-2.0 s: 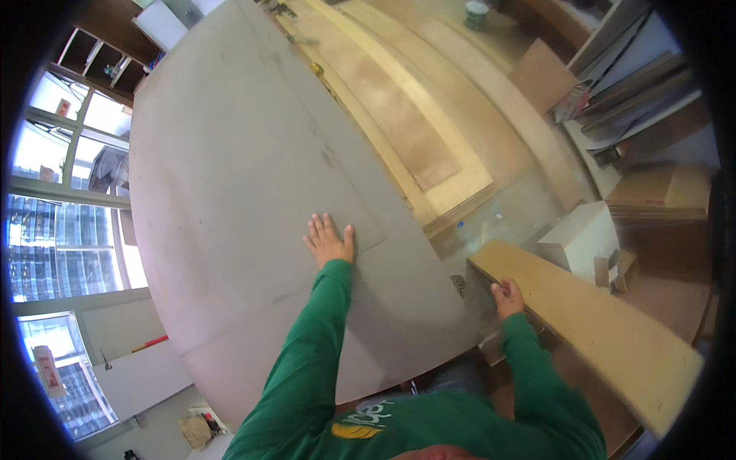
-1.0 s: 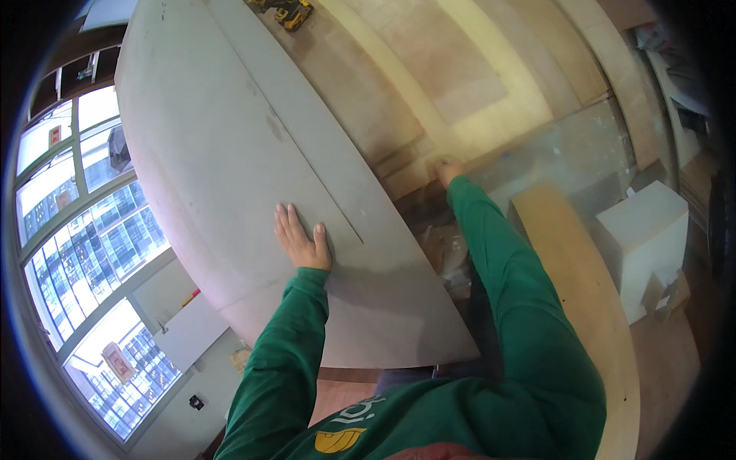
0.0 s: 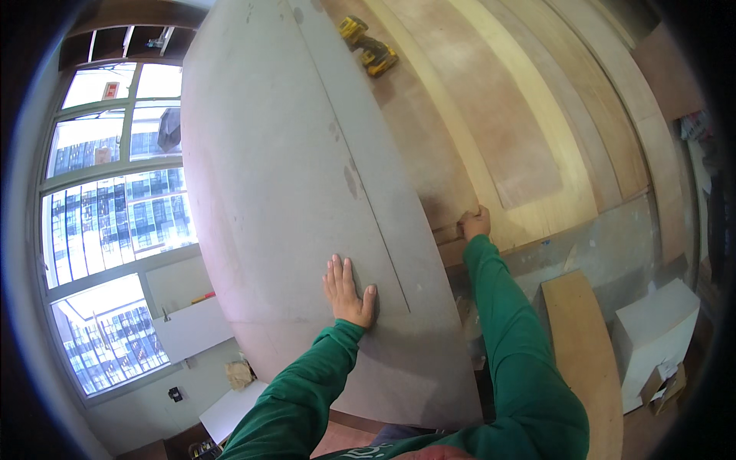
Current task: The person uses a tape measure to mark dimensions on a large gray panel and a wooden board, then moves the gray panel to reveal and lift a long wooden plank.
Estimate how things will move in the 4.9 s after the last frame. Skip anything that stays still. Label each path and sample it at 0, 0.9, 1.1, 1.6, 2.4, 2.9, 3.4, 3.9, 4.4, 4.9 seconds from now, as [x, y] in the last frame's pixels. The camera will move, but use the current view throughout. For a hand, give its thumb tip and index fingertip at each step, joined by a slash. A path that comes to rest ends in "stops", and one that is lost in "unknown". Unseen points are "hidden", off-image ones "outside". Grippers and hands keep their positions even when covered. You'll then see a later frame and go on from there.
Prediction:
yellow and black cordless drill: [368, 48] [368, 48] [368, 48] [368, 48] [368, 48] [368, 48] [387, 43] [404, 39] [421, 36] [493, 58]
long pinkish plywood plank with red edge marks: [397, 109] [411, 124] [413, 138] [425, 121] stops
left hand: [373, 287]/[346, 261] [372, 284]/[348, 258] [372, 285]/[347, 259] [373, 279]/[346, 253] [366, 178]/[339, 155] [378, 186]/[349, 157] [380, 187]/[348, 157] [379, 190]/[347, 162] [378, 187]/[348, 157] [376, 184]/[348, 155]
right hand: [470, 213]/[478, 206] [475, 209]/[477, 207] [478, 227]/[486, 218] [531, 356]/[535, 355] [493, 181]/[499, 177] [387, 55]/[389, 37] [348, 24]/[350, 9] [357, 34]/[367, 25] [426, 34]/[440, 19] [500, 66]/[518, 53]

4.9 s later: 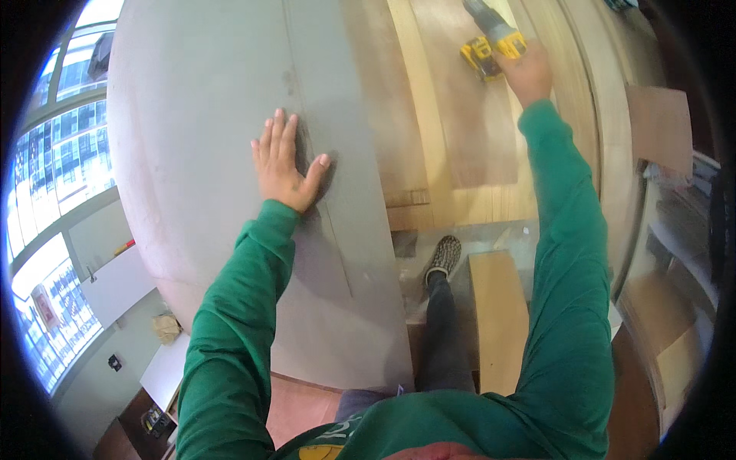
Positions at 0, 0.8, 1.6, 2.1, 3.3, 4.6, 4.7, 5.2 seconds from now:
yellow and black cordless drill: [493, 44] [485, 70] [488, 42] stops
long pinkish plywood plank with red edge marks: [383, 92] [383, 92] [373, 53] [398, 65] [398, 49] [427, 60] [424, 62] [440, 85]
right hand: [496, 53]/[521, 48] [500, 42]/[533, 33] [365, 191]/[356, 183] [397, 201]/[392, 184] [458, 172]/[455, 174] [467, 177]/[468, 169] [472, 184]/[473, 177] [494, 217]/[496, 210]

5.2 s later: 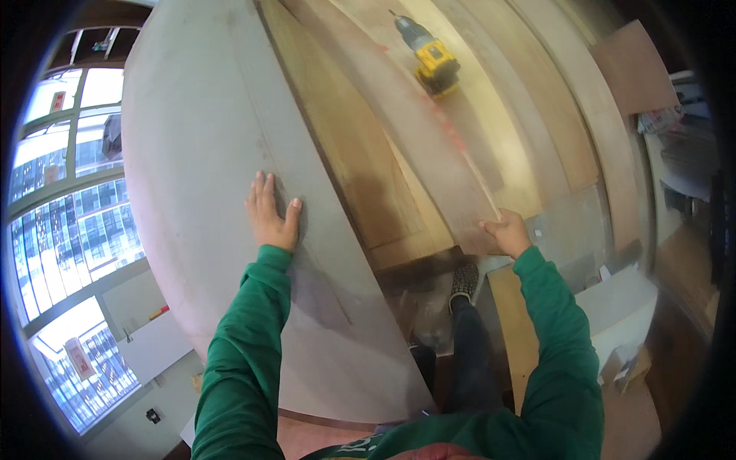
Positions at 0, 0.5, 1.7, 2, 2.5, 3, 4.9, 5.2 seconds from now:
long pinkish plywood plank with red edge marks: [405, 115] [428, 157] [391, 149] [388, 152] [423, 60] [271, 71] [194, 308] [192, 344]
right hand: [485, 224]/[487, 218] [497, 283]/[501, 276] [512, 416]/[531, 396] [505, 440]/[527, 436] outside/[544, 457] outside [318, 411]/[323, 404] [290, 410]/[298, 403]

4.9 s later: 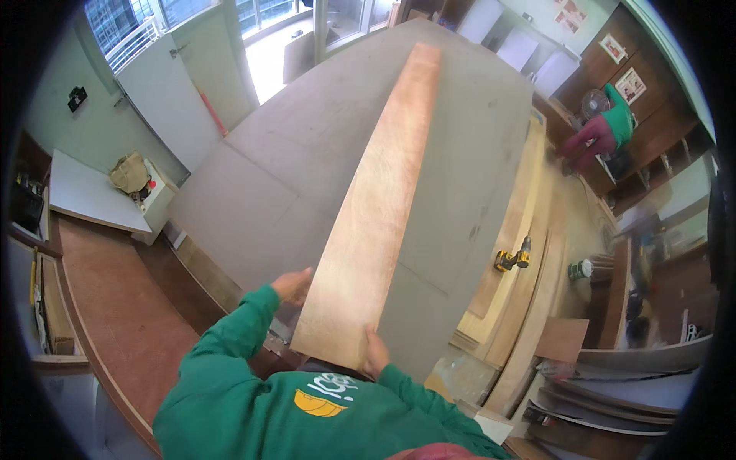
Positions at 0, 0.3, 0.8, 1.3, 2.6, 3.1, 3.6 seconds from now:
long pinkish plywood plank with red edge marks: [382, 190] [360, 194] [336, 142] [345, 85] [338, 106] stops
left hand: [309, 270]/[313, 281] [272, 310]/[278, 313] [254, 241]/[257, 240] [277, 152]/[277, 153] [222, 222]/[216, 206] [206, 226]/[210, 205] [186, 197]/[187, 201]
right hand: [370, 326]/[356, 326] [348, 307]/[333, 309] [310, 235]/[304, 242] [310, 278]/[326, 279] [318, 346]/[326, 351] [287, 350]/[294, 360] [246, 253]/[250, 270]

